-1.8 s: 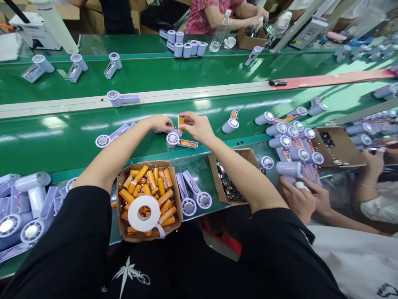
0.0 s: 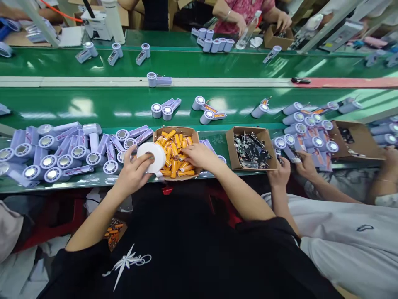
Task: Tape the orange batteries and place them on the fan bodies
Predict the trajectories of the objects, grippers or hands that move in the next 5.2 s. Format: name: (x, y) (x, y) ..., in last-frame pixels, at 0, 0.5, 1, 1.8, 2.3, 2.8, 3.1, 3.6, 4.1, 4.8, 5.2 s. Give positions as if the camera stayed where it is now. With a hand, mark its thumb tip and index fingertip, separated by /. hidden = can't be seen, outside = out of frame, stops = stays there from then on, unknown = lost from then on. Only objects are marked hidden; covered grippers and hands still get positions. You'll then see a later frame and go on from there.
white tape roll: (151, 157) (160, 165) (166, 167) (178, 148) (178, 148) (178, 148) (178, 148) (178, 148) (179, 149) (166, 141) (157, 156)
orange battery: (184, 152) (192, 159) (187, 161) (246, 116) (192, 85) (168, 102) (169, 107) (175, 108) (186, 111) stops
lilac fan body: (161, 108) (161, 108) (161, 108) (180, 103) (172, 110) (163, 113) (166, 115) (167, 114) (191, 108) stops
left hand: (147, 169)/(153, 162) (153, 174)/(164, 168) (160, 173)/(170, 169) (176, 117)/(177, 108) (163, 120)/(165, 117) (161, 111)/(161, 113) (161, 116)/(162, 116) (166, 109)/(167, 108) (169, 153)/(177, 146) (166, 153)/(171, 145) (153, 169)/(161, 158)
right hand: (184, 160)/(180, 158) (188, 156)/(181, 145) (176, 167)/(173, 152) (231, 130)/(226, 129) (187, 103)/(190, 90) (169, 112)/(166, 105) (170, 116)/(168, 109) (170, 119)/(167, 113) (180, 157)/(188, 160) (176, 200)/(179, 199) (172, 170)/(171, 163)

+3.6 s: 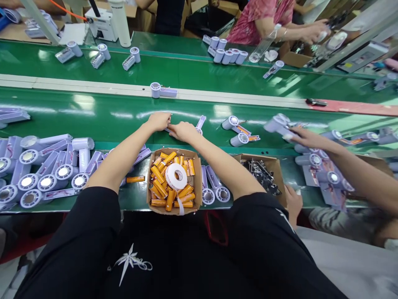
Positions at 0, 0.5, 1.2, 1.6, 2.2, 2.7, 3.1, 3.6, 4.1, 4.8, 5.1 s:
white tape roll: (177, 175) (178, 176) (163, 167) (152, 187) (156, 195) (167, 205) (171, 198) (169, 182) (177, 184) (173, 185) (172, 186)
orange battery: (191, 128) (220, 131) stops
orange battery: hidden hidden hidden (171, 201) (199, 203) (186, 213) (189, 209) (207, 195) (207, 209) (240, 192) (245, 181)
lilac fan body: (168, 129) (221, 127) stops
lilac fan body: (200, 125) (200, 125) (200, 125) (200, 125) (200, 125) (200, 125) (200, 125) (200, 125) (200, 125) (215, 133) (224, 138)
left hand: (168, 123)/(168, 122) (166, 179)/(175, 171) (162, 181)/(169, 171) (146, 203)/(155, 194) (147, 205)/(159, 204) (154, 211)/(170, 216) (158, 208)/(166, 216) (163, 204)/(175, 196) (197, 198)/(198, 186) unknown
right hand: (171, 135)/(168, 128) (178, 188)/(187, 190) (168, 241)/(173, 236) (168, 199)/(167, 189) (197, 197)/(201, 183) (182, 203)/(190, 195) (185, 216)/(179, 187) (198, 193)/(208, 165) (194, 212)/(197, 180) (230, 196)/(244, 177) (237, 184)/(250, 169)

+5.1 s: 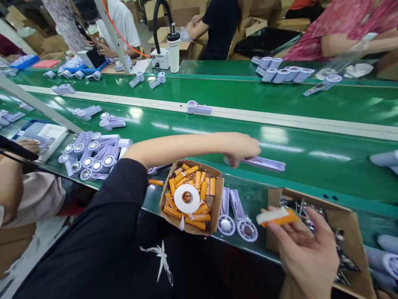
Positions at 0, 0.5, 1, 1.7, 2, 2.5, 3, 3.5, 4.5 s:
white tape roll: (187, 199) (187, 199) (187, 199) (187, 199) (187, 199) (189, 195) (163, 183) (170, 193) (173, 199)
orange battery: (277, 218) (208, 145) (201, 135) (204, 137) (205, 142) (211, 163) stops
lilac fan body: (261, 162) (192, 137) (194, 138) (198, 138) (195, 136) (204, 157) stops
left hand: (230, 161)/(242, 163) (184, 137)/(187, 137) (192, 138)/(193, 138) (201, 134)/(201, 134) (202, 135)/(203, 135) (181, 200)/(192, 199) (157, 194)/(164, 193) (161, 201)/(170, 201) (166, 209)/(172, 208)
right hand: (267, 220)/(292, 208) (205, 155)/(223, 122) (199, 145)/(205, 130) (203, 144)/(205, 135) (199, 147)/(203, 138) (205, 214)/(206, 220) (186, 212)/(190, 213) (202, 187)/(208, 182) (197, 212)/(200, 187)

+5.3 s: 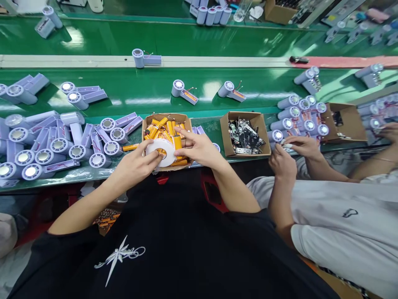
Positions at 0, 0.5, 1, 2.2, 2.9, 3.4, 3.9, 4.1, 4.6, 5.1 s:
white tape roll: (160, 153) (170, 143) (170, 143) (170, 143) (142, 138) (149, 145) (156, 146) (157, 149) (166, 161) (162, 159)
orange battery: (178, 145) (213, 120) (217, 105) (154, 88) (171, 93) stops
orange battery: hidden hidden hidden hidden hidden hidden (177, 130) (183, 130) (184, 146) (186, 159)
lilac fan body: (125, 130) (125, 130) (137, 100) (149, 87) (166, 83) stops
left hand: (153, 159)/(163, 157) (149, 140)/(149, 136) (126, 109)/(128, 108) (154, 88)/(154, 90) (141, 150)/(147, 145) (147, 158)/(153, 152) (151, 158)/(159, 152) (151, 159)/(161, 155) (156, 169)/(168, 166) (150, 164)/(165, 165)
right hand: (168, 156)/(167, 132) (215, 119)/(220, 106) (215, 119)/(224, 106) (159, 105)/(157, 99) (168, 177)/(173, 177) (174, 126)/(175, 133) (176, 128)/(175, 131) (185, 117)/(185, 122) (199, 147)/(201, 148) (187, 169)/(172, 149)

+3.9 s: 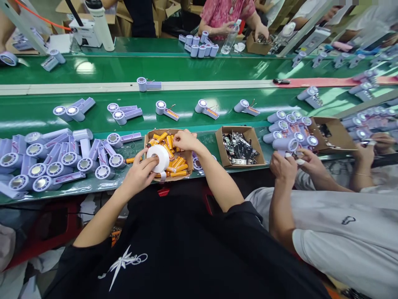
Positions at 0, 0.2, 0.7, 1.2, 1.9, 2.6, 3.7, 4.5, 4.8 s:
white tape roll: (158, 158) (158, 161) (167, 172) (164, 170) (164, 172) (170, 151) (176, 156) (173, 153) (160, 155)
orange battery: (177, 143) (182, 142) (182, 154) (189, 165) (187, 166) (214, 127) (158, 115) (187, 110) (197, 113)
lilac fan body: (126, 115) (126, 115) (126, 115) (126, 115) (126, 115) (126, 115) (156, 119) (181, 107) (191, 110)
left hand: (153, 169)/(160, 163) (153, 170)/(162, 165) (158, 179)/(169, 176) (152, 174)/(166, 174) (152, 176)/(166, 179) (169, 158)/(171, 153) (159, 117)/(161, 119) (164, 156)/(172, 155) (154, 161)/(162, 158)
right hand: (176, 141)/(176, 144) (184, 132)/(184, 136) (196, 157)/(198, 159) (186, 177)/(172, 160) (181, 176)/(173, 155) (214, 129)/(232, 112) (162, 126)/(160, 122) (186, 114)/(186, 115) (171, 172)/(178, 176)

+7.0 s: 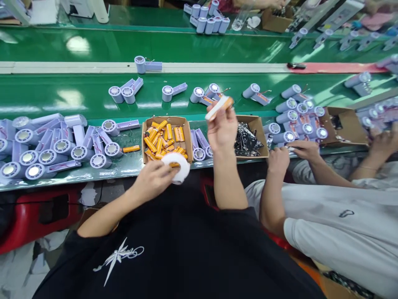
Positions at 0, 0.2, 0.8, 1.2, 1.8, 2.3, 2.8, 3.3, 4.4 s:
white tape roll: (175, 168) (162, 139) (162, 141) (162, 141) (162, 141) (162, 137) (147, 146) (150, 154) (176, 159)
orange battery: (220, 108) (229, 112) (218, 64) (185, 91) (185, 96) (199, 97) stops
orange battery: hidden hidden hidden hidden hidden hidden (174, 130) (187, 132) (237, 109)
lilac fan body: (173, 91) (173, 91) (177, 99) (177, 99) (181, 96) (192, 92) stops
left hand: (168, 169)/(175, 163) (162, 148)/(165, 140) (169, 106)/(171, 104) (176, 99)/(176, 101) (181, 94)/(182, 92) (156, 151)/(162, 146) (141, 159)/(150, 151) (141, 165)/(153, 158) (171, 168)/(176, 160)
right hand: (210, 113)/(212, 107) (225, 117)/(233, 108) (210, 92)/(217, 83) (181, 102)/(181, 95) (182, 107)/(181, 103) (180, 158)/(177, 152) (165, 137)/(168, 130) (181, 134)/(180, 127) (232, 116)/(227, 111)

